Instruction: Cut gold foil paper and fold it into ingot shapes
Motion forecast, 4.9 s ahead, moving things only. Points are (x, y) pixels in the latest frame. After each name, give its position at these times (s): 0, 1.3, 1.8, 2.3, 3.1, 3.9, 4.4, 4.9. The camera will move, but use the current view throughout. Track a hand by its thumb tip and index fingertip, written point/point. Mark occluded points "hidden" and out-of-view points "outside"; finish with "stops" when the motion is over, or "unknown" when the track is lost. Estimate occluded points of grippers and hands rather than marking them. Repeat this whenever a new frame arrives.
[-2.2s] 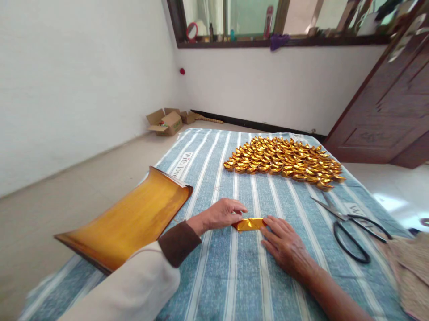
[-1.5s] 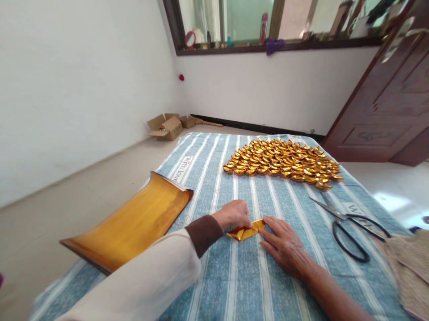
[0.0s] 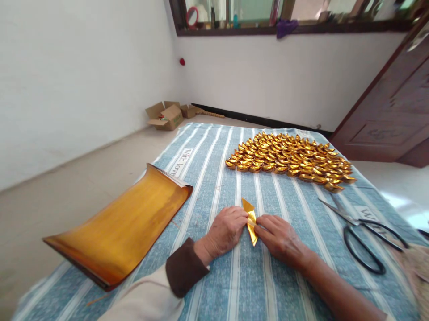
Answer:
small folded gold foil piece: (251, 222) (250, 215) stops
left hand: (248, 223)/(251, 224) (251, 226)/(251, 225) (251, 225)/(252, 224) (250, 225)/(252, 224) (247, 223)/(252, 212) stops
right hand: (258, 233)/(253, 232) (257, 227)/(252, 228) (256, 224)/(252, 228) (254, 221)/(255, 228) (253, 220)/(255, 225) stops

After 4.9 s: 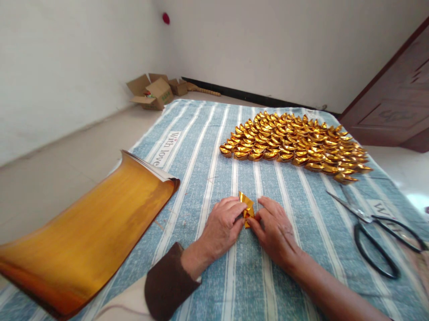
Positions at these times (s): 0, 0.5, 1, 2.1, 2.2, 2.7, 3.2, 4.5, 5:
left hand: (246, 218)/(251, 211) (244, 219)/(249, 213) (244, 218)/(251, 210) (242, 214)/(248, 213) (242, 213)/(247, 213) (243, 211)/(247, 214) (243, 211)/(247, 214) (240, 208)/(245, 200) (240, 204)/(241, 192)

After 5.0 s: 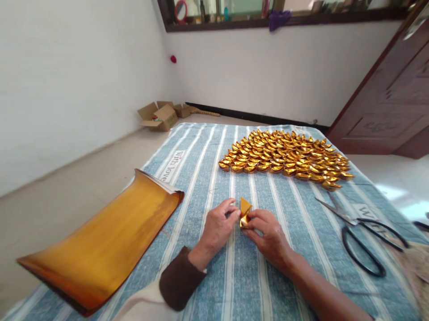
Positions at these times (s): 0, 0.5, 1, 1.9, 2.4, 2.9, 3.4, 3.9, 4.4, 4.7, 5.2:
small folded gold foil piece: (245, 213) (240, 222) (241, 213) (246, 214) (246, 214) (243, 213) (244, 212) (244, 212) (249, 215) (256, 221) (247, 228)
left hand: (238, 212)/(238, 201) (243, 212)/(243, 223) (241, 212)/(241, 217) (249, 216)/(248, 220) (249, 218)/(248, 223) (246, 215)/(244, 221) (247, 215)/(247, 219) (247, 218)/(247, 219) (244, 216)/(250, 214) (248, 220)/(252, 217) (246, 228)/(244, 232)
right hand: (245, 229)/(246, 232) (244, 242)/(240, 249) (248, 228)/(246, 232) (247, 221)/(252, 233) (247, 223)/(248, 233) (246, 226)/(247, 229) (249, 223)/(250, 231) (249, 222)/(250, 231) (250, 220)/(252, 211) (257, 218)/(251, 219) (250, 231)/(252, 238)

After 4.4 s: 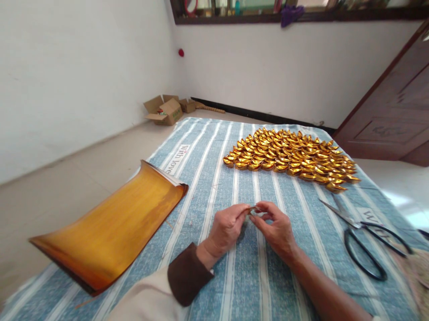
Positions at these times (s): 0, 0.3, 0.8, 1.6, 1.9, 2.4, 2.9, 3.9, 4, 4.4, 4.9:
small folded gold foil piece: (251, 210) (259, 217) (249, 224) (245, 220) (245, 217) (245, 219) (245, 219) (246, 214) stops
left hand: (247, 211)/(252, 210) (250, 215)/(254, 212) (248, 223)/(246, 228) (241, 234)/(250, 226) (241, 237)/(247, 229) (241, 235)/(246, 230) (238, 216)/(244, 212) (244, 220)/(248, 212) (245, 219)/(248, 211) stops
right hand: (252, 216)/(255, 207) (259, 214)/(254, 215) (252, 226)/(253, 234) (251, 228)/(246, 229) (249, 224)/(246, 228) (246, 221)/(248, 227) (245, 220)/(248, 228) (247, 218)/(248, 226) (248, 218)/(250, 226) (252, 215)/(255, 225) (253, 214)/(256, 224)

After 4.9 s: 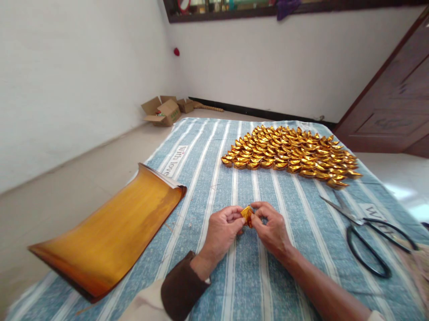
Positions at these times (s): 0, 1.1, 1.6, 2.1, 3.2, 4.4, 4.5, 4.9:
right hand: (253, 214)/(256, 225) (246, 219)/(245, 223) (248, 217)/(247, 224) (250, 214)/(248, 219) (248, 215)/(247, 220) (248, 216)/(250, 207) stops

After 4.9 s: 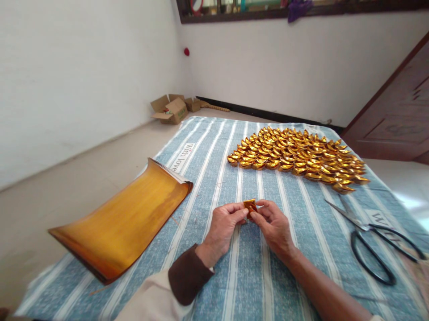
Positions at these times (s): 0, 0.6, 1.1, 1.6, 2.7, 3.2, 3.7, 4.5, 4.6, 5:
left hand: (249, 211)/(251, 212) (250, 210)/(251, 211) (252, 212)/(254, 211) (253, 214)/(254, 213) (248, 211)/(252, 206) (249, 215)/(256, 206) (245, 221)/(251, 211) (251, 224)/(258, 211) (252, 222)/(258, 212) (254, 219)/(257, 215)
right hand: (251, 213)/(255, 206) (251, 215)/(254, 208) (251, 214)/(254, 208) (252, 215)/(252, 209) (256, 217)/(250, 207) (254, 220)/(250, 211) (256, 227)/(253, 219) (254, 232)/(251, 217) (254, 231)/(253, 212) (257, 222)/(254, 215)

